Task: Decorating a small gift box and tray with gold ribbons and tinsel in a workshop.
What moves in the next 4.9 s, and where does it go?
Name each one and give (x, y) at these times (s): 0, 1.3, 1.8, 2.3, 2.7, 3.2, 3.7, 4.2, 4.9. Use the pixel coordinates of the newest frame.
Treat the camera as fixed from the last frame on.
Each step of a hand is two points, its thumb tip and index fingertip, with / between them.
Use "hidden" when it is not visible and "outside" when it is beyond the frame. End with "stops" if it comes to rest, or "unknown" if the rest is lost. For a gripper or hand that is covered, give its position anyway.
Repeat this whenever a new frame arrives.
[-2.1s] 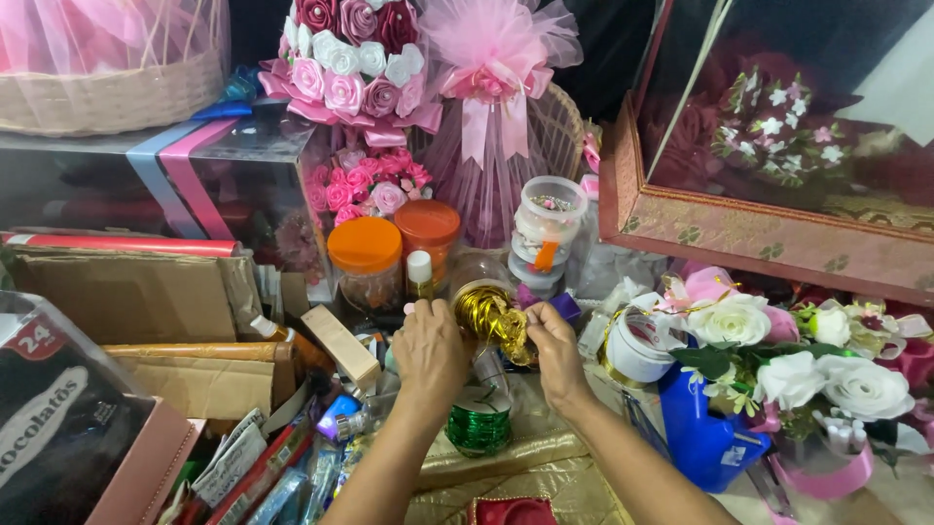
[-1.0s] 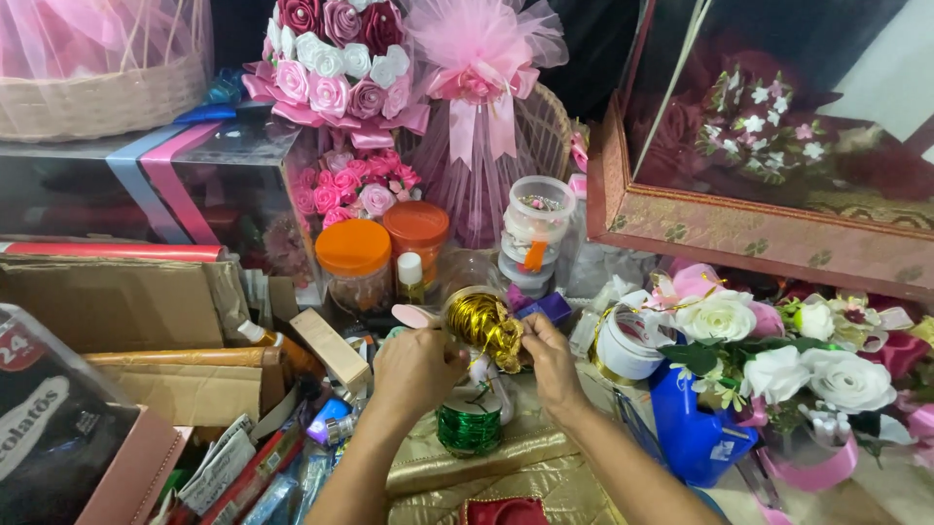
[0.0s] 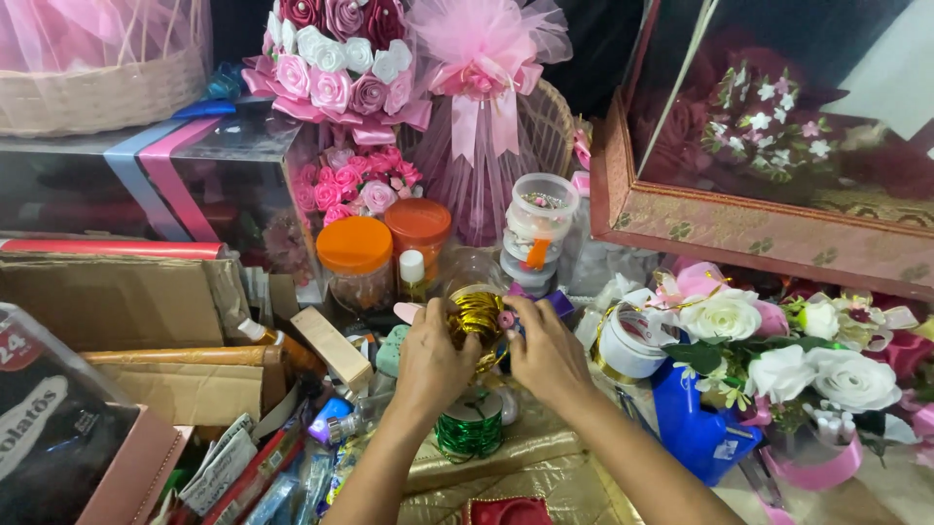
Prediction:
spool of gold tinsel wire: (476, 316) (476, 339) (466, 358) (497, 364) (482, 363) (459, 338) (463, 351) (465, 363) (468, 365)
gold glitter ribbon: (482, 362) (473, 378) (451, 385) (492, 407) (496, 416) (479, 363) (486, 381) (473, 374) (479, 377)
left hand: (470, 339)/(452, 314) (473, 356)/(441, 323) (434, 352)/(423, 320) (448, 345)/(457, 306) (489, 381)/(477, 301) (457, 310)/(461, 311) (469, 328)/(448, 331) (473, 397)/(462, 362) (461, 379)/(469, 362)
right hand: (510, 336)/(504, 303) (518, 335)/(515, 316) (537, 427)/(543, 413) (529, 377)/(544, 334) (498, 362)/(520, 307) (496, 352)/(491, 360) (495, 354)/(500, 361) (485, 368)/(481, 369) (483, 373)/(475, 356)

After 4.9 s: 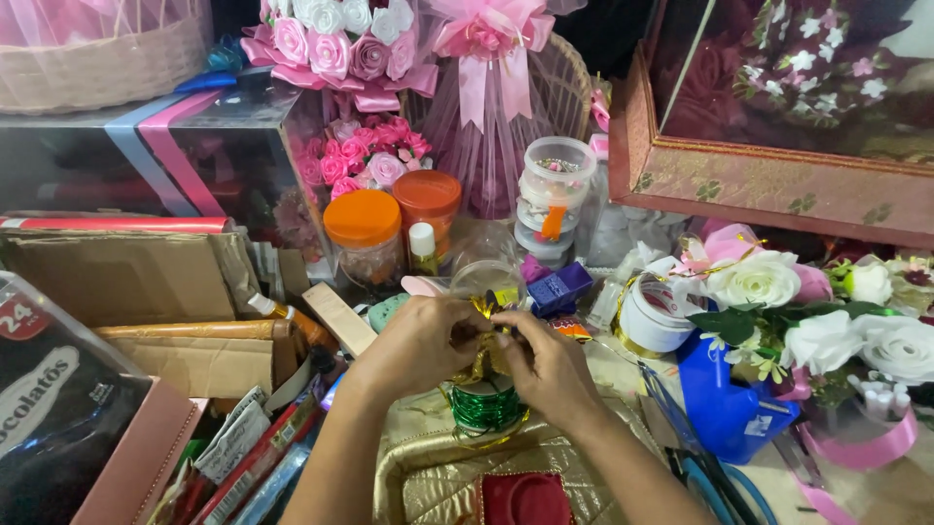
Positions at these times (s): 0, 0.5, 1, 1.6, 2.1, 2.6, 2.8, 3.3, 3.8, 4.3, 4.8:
spool of gold tinsel wire: (482, 335) (489, 346) (494, 344) (492, 347) (491, 345) (500, 354) (500, 351) (499, 358) (496, 357) (507, 354) (510, 354)
gold glitter ribbon: (493, 347) (496, 358) (505, 359) (505, 351) (511, 357) (522, 359) (520, 360) (518, 357) (516, 357) (521, 353) (520, 349)
left hand: (475, 350)/(483, 332) (477, 346)/(497, 327) (480, 364)/(498, 338) (495, 339)/(500, 314) (505, 334)/(507, 316) (495, 340)/(506, 341) (492, 333)/(496, 334) (500, 335)/(504, 342) (492, 336)/(497, 341) (509, 327)/(495, 329) (500, 344)/(506, 333)
right hand: (498, 343)/(489, 326) (506, 356)/(495, 338) (516, 348)/(510, 342) (523, 340)/(519, 339) (521, 345)/(510, 336) (528, 335)/(519, 340) (527, 337)/(518, 340) (529, 339)/(523, 341) (524, 341)/(519, 346) (527, 335)/(521, 339) (531, 338)/(521, 336)

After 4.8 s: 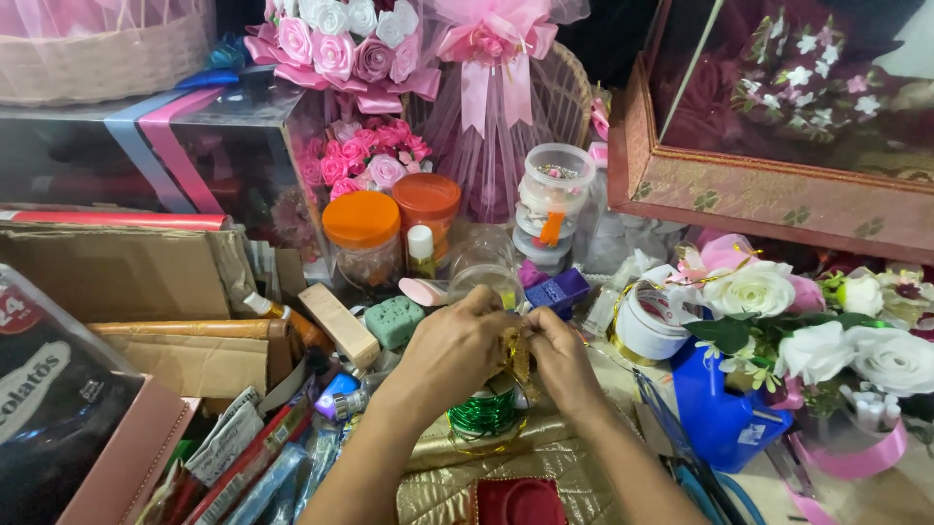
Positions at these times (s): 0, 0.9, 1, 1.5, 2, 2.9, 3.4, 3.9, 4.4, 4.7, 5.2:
spool of gold tinsel wire: (505, 356) (487, 349) (486, 352) (494, 350) (506, 336) (497, 345) (493, 349) (477, 353) (483, 344) (493, 342) (501, 353)
gold glitter ribbon: (515, 351) (509, 359) (513, 356) (529, 345) (525, 349) (538, 368) (516, 365) (516, 361) (513, 355) (527, 342) (542, 346)
left hand: (496, 345)/(502, 335) (501, 346)/(502, 331) (503, 347)/(502, 334) (516, 338)/(511, 339) (483, 380)/(498, 405) (516, 344)/(528, 343) (497, 356)/(490, 344) (492, 339)/(497, 336) (478, 352)/(472, 324) (515, 388)/(508, 299) (535, 381)/(520, 327)
right hand: (526, 341)/(516, 339) (526, 336)/(514, 329) (533, 331)/(524, 324) (539, 331)/(532, 336) (563, 300)/(547, 312) (506, 349)/(497, 300) (523, 339)/(508, 317) (534, 343)/(525, 337) (556, 318)/(565, 306) (557, 316)/(564, 308) (568, 319)/(564, 314)

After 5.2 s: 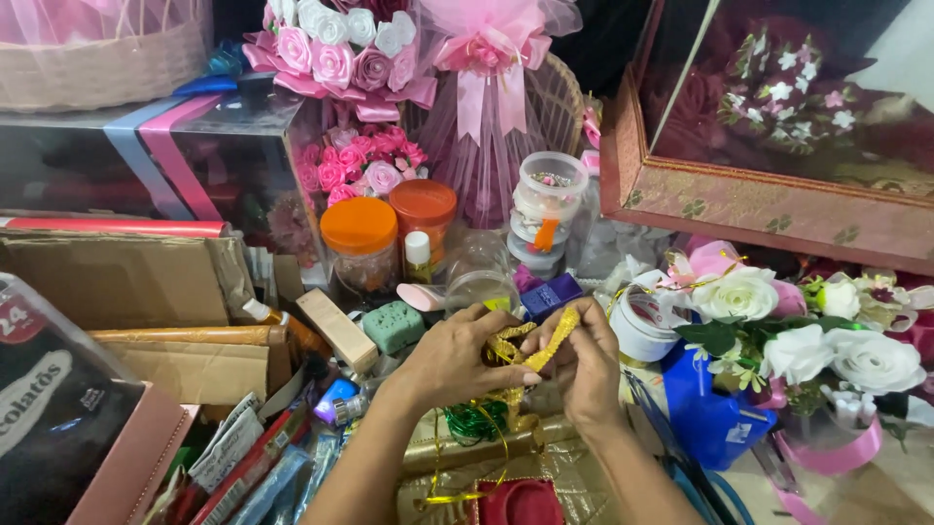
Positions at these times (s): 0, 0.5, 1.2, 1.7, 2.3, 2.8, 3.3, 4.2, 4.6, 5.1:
spool of gold tinsel wire: (501, 354) (496, 353) (498, 345) (491, 353) (491, 350) (452, 350) (442, 349) (450, 357) (488, 349) (498, 326)
gold glitter ribbon: (540, 347) (566, 341) (568, 321) (693, 254) (606, 282) (715, 189) (714, 264) (709, 468) stops
left hand: (534, 381)/(519, 330) (524, 357)/(509, 329) (511, 370)/(507, 325) (504, 385)/(498, 324) (488, 386)/(487, 330) (463, 379)/(451, 330) (457, 373)/(440, 319) (459, 323)/(421, 314) (448, 303)/(481, 314) (512, 263)/(465, 295)
right hand: (565, 321)/(561, 316) (640, 289)/(572, 303) (623, 247)/(582, 251) (792, 175)/(648, 226) (926, 138)/(736, 202) outside unknown

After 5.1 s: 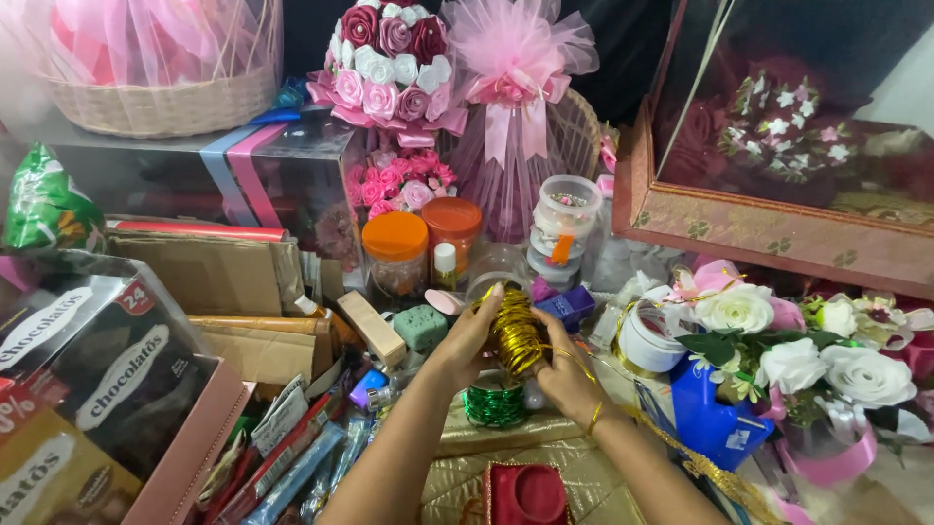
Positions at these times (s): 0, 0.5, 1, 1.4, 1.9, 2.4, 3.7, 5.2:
spool of gold tinsel wire: (514, 330) (443, 343) (410, 339) (404, 333) (394, 328) (388, 330) (400, 327) (402, 326)
spool of green tinsel wire: (493, 401) (493, 401) (485, 398) (480, 397) (505, 336) (515, 256) (499, 283) (494, 281)
left hand: (525, 273)/(486, 302) (442, 310)/(457, 318) (401, 308)/(419, 306) (395, 300)/(419, 300) (387, 289)/(406, 294) (385, 289)/(400, 287) (395, 291)/(400, 282) (396, 288)/(395, 285)
right hand: (537, 359)/(525, 303) (539, 370)/(526, 336) (479, 418)/(493, 384) (466, 406)/(479, 372) (496, 364)/(510, 304) (506, 279)/(531, 231) (487, 251)/(505, 245) (493, 294)/(513, 290)

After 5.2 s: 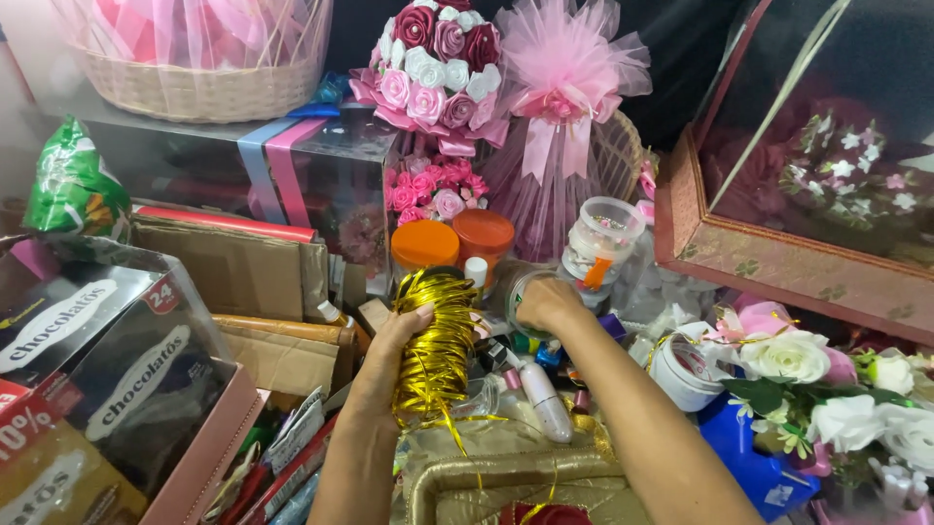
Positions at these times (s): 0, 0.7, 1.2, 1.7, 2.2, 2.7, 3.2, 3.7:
spool of gold tinsel wire: (433, 343) (434, 342) (434, 341) (435, 342) (449, 341) (522, 305) (555, 252) (587, 261)
clear plastic jar: (517, 292) (518, 294) (519, 291) (534, 284) (532, 272) (542, 262) stops
left hand: (434, 303)/(427, 297) (437, 302)/(428, 297) (438, 303)/(427, 293) (434, 298)/(439, 300) (442, 298)/(462, 308) (507, 268)/(470, 288) (536, 224)/(509, 243) (559, 282)/(543, 259)
right hand: (519, 313)/(537, 310) (520, 311)/(538, 311) (531, 311)/(533, 317) (531, 328)/(533, 323) (526, 297)/(517, 262) (541, 332)/(536, 274) (575, 254)/(567, 246) (625, 254)/(577, 260)

